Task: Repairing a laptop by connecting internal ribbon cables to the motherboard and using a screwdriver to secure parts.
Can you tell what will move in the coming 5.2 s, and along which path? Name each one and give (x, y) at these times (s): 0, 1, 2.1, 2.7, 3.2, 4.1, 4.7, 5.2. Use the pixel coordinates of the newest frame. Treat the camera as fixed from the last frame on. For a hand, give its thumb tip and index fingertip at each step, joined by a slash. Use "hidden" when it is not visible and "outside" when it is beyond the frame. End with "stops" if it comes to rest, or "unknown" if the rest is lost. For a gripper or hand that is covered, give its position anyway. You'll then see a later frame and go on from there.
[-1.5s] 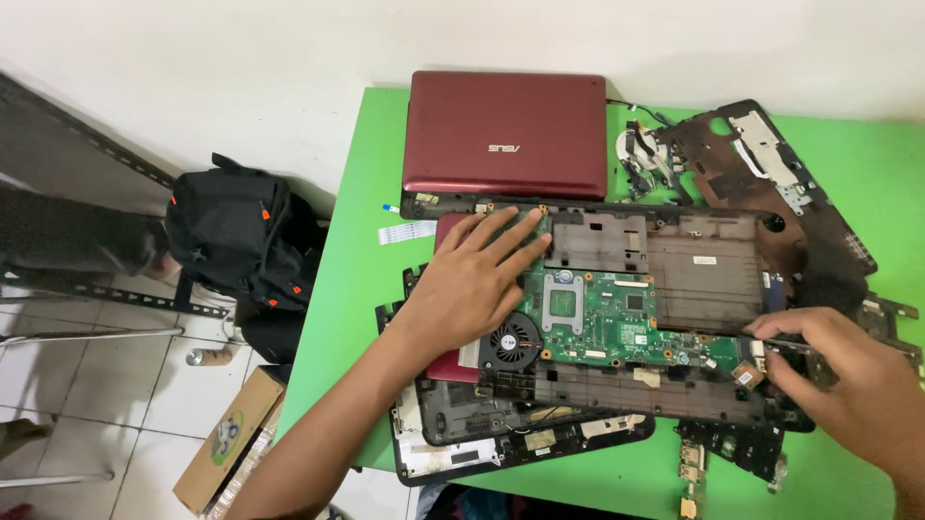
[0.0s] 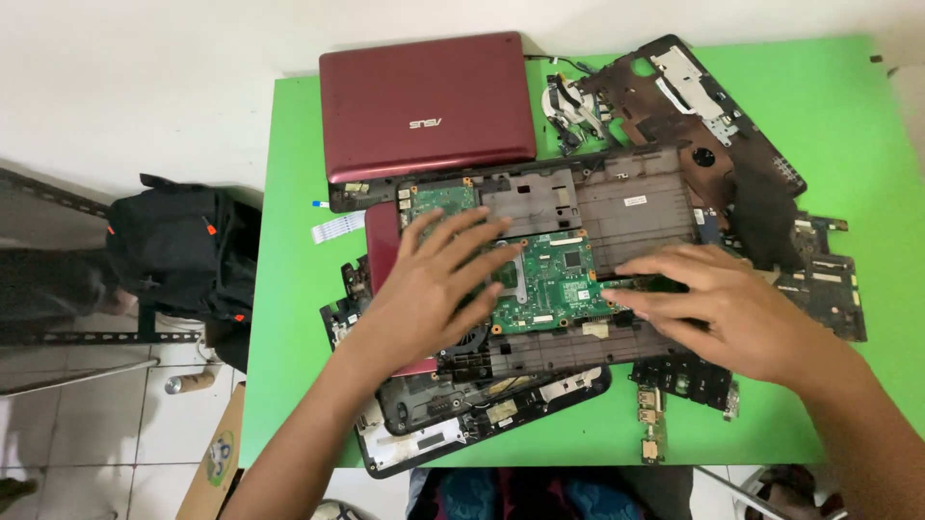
green laptop motherboard with fan: (532, 274) (516, 261) (507, 257) (515, 274) (517, 273) (515, 274) (522, 266) (520, 264)
left hand: (505, 289)/(523, 249) (465, 266)/(472, 220) (470, 269)/(474, 226) (498, 336)/(503, 242) (499, 329)/(499, 251) (457, 266)/(470, 235) (505, 334)/(500, 236) (504, 330)/(498, 237)
right hand: (653, 316)/(606, 293) (661, 307)/(622, 261) (666, 294)/(615, 252) (632, 317)/(595, 274) (625, 317)/(595, 288) (629, 311)/(609, 280) (656, 283)/(641, 239) (700, 298)/(678, 264)

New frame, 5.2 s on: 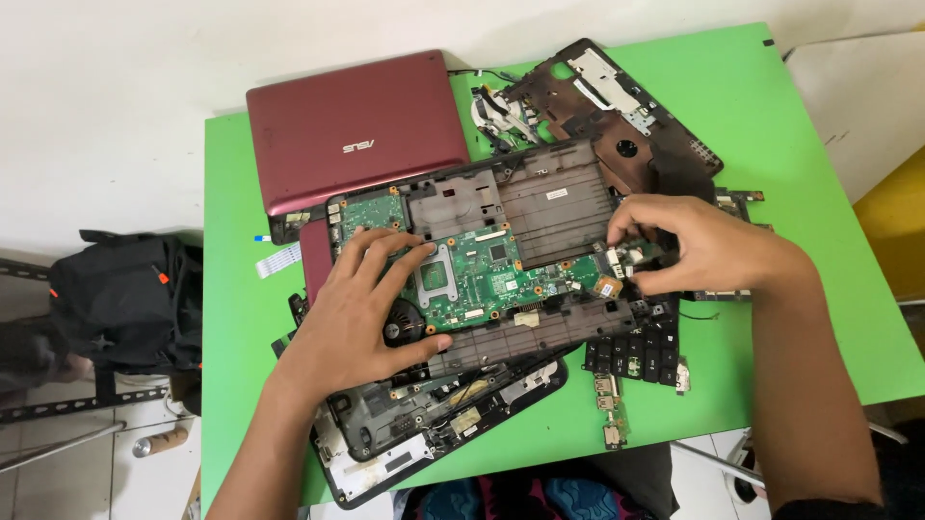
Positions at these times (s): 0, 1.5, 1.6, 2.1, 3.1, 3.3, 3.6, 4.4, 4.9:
green laptop motherboard with fan: (461, 272) (461, 273) (460, 272) (475, 279) (474, 291) (459, 292) (460, 287) (461, 285) (448, 289)
left hand: (449, 338)/(433, 248) (453, 340)/(437, 250) (450, 338)/(436, 249) (465, 334)/(471, 272) (464, 338)/(471, 275) (418, 275)/(418, 228) (416, 257)/(373, 202) (409, 225)/(386, 200) (384, 236)/(375, 197)
right hand: (638, 282)/(614, 252) (600, 288)/(584, 253) (592, 290)/(579, 261) (594, 300)/(577, 278) (586, 243)/(561, 196) (524, 313)/(489, 264) (490, 343)/(465, 275) (507, 333)/(472, 279) (487, 342)/(461, 294)

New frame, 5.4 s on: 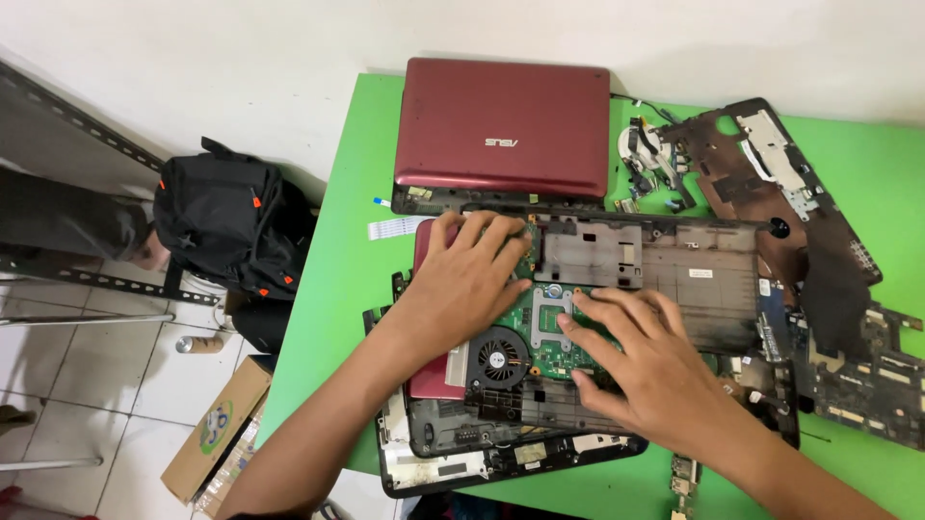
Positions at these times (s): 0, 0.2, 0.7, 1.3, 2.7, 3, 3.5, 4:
green laptop motherboard with fan: (564, 315) (568, 316) (573, 340) (629, 353) (632, 375) (692, 388) (708, 356) (669, 346)
black laptop bottom case: (633, 311) (633, 311) (633, 311) (631, 313) (633, 287) (633, 271) (625, 274) (628, 281)
left hand: (529, 282)/(524, 243) (530, 279)/(524, 238) (547, 330)/(526, 232) (563, 384)/(577, 278) (547, 380)/(564, 332) (554, 375)/(572, 331) (544, 375)/(574, 327) (548, 374)/(554, 333)
right hand: (573, 376)/(562, 322) (580, 366)/(562, 321) (593, 347)/(582, 312) (843, 386)/(824, 423) (706, 445)/(708, 435) (755, 404)/(782, 381) (740, 426)/(757, 422) (778, 440)/(782, 434)

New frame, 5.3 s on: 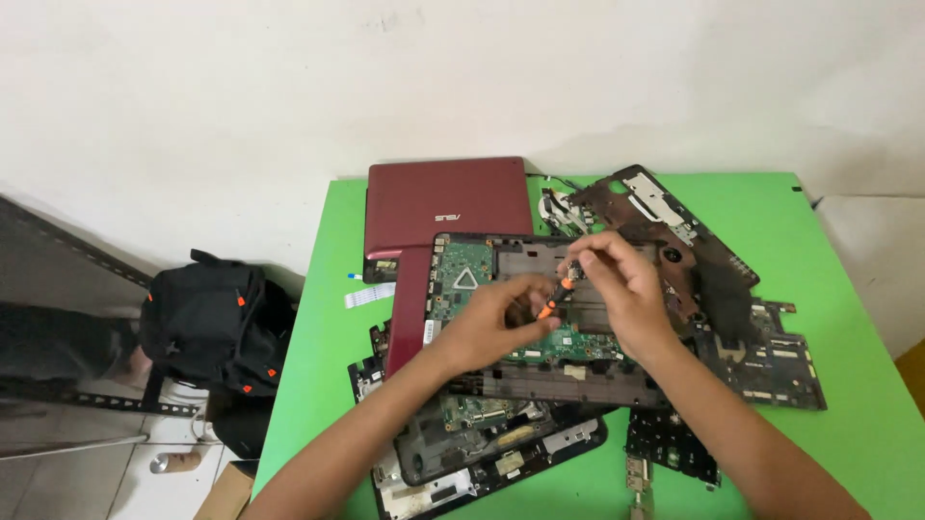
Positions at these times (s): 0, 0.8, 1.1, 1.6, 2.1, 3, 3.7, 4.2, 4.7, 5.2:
orange and black screwdriver: (558, 296) (556, 311) (560, 321) (562, 313) (552, 313) (551, 317) (545, 317) (555, 315) (558, 319) (563, 320)
left hand: (557, 328)/(559, 293) (544, 348)/(523, 345) (535, 319)/(497, 327) (498, 285)/(507, 277) (509, 299)/(517, 297) (518, 299)/(514, 295) (500, 291)/(505, 287) (515, 302)/(519, 291) stops
right hand: (582, 255)/(567, 249) (550, 327)/(543, 317) (544, 325)/(536, 311) (552, 315)/(542, 291) (553, 318)/(543, 298) (550, 322)/(542, 303) (554, 333)/(547, 308) (567, 328)/(553, 305) stops

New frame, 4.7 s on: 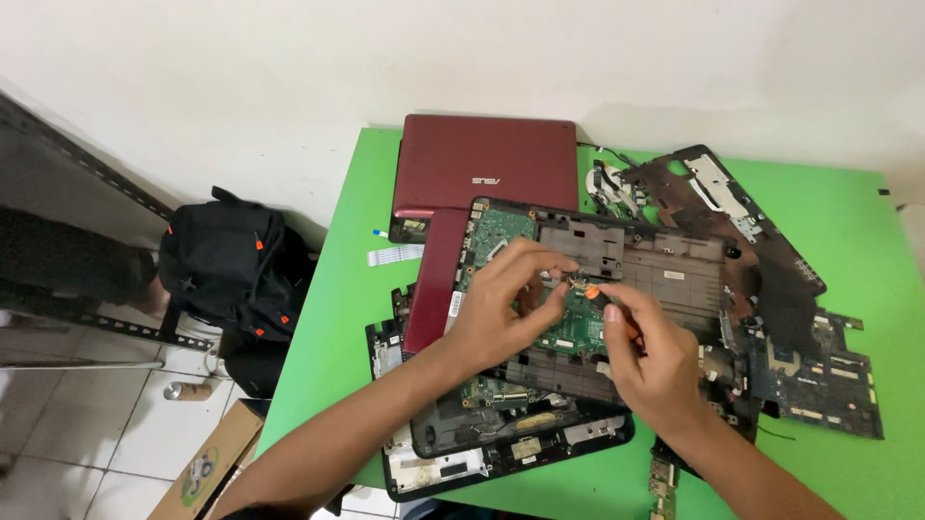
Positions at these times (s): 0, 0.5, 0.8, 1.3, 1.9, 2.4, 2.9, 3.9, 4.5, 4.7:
left hand: (567, 287)/(573, 270) (565, 285)/(572, 272) (566, 280)/(575, 264) (567, 276)/(573, 264) (564, 278)/(563, 274) (560, 278)/(559, 275) (557, 273)/(551, 266) (563, 266)/(568, 255) (560, 268)/(566, 259) (552, 259)/(560, 250)

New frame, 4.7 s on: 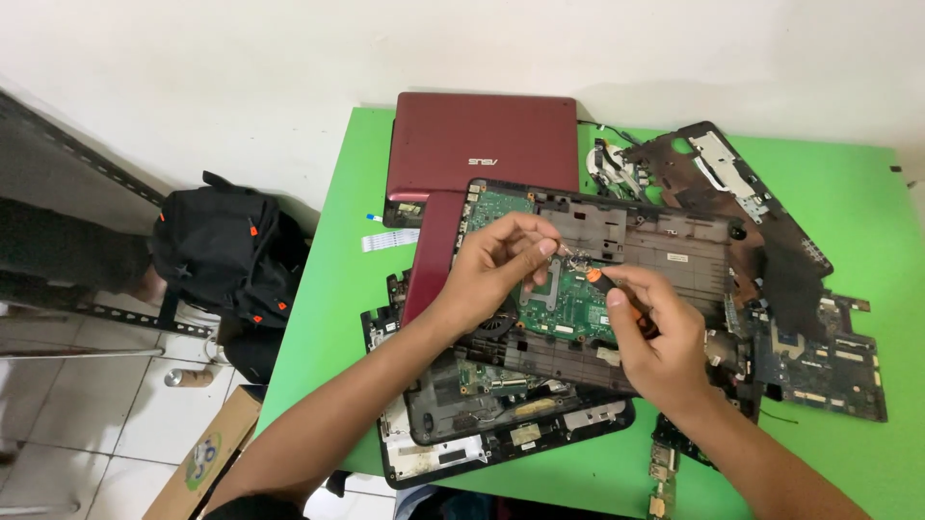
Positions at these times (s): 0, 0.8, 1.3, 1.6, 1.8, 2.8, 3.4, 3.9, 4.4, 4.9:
orange and black screwdriver: (614, 290) (617, 290) (636, 279) (646, 248) (642, 249) (659, 263) (656, 265) (647, 305) (629, 302) (615, 302)
left hand: (549, 244)/(557, 234) (555, 250)/(561, 238) (553, 249)/(560, 239) (557, 256)/(565, 242) (560, 259)/(563, 231) (568, 272)/(572, 260) (568, 277)/(574, 267) (577, 308)/(584, 290) (574, 314)/(579, 302) (576, 305)/(588, 297)
right hand: (619, 293)/(603, 272) (611, 285)/(601, 270) (635, 278)/(651, 257) (668, 252)/(668, 234) (666, 251)/(662, 234) (691, 264)/(690, 249) (684, 264)/(679, 252) (649, 301)/(664, 278) (626, 301)/(640, 271) (606, 304)/(621, 277)

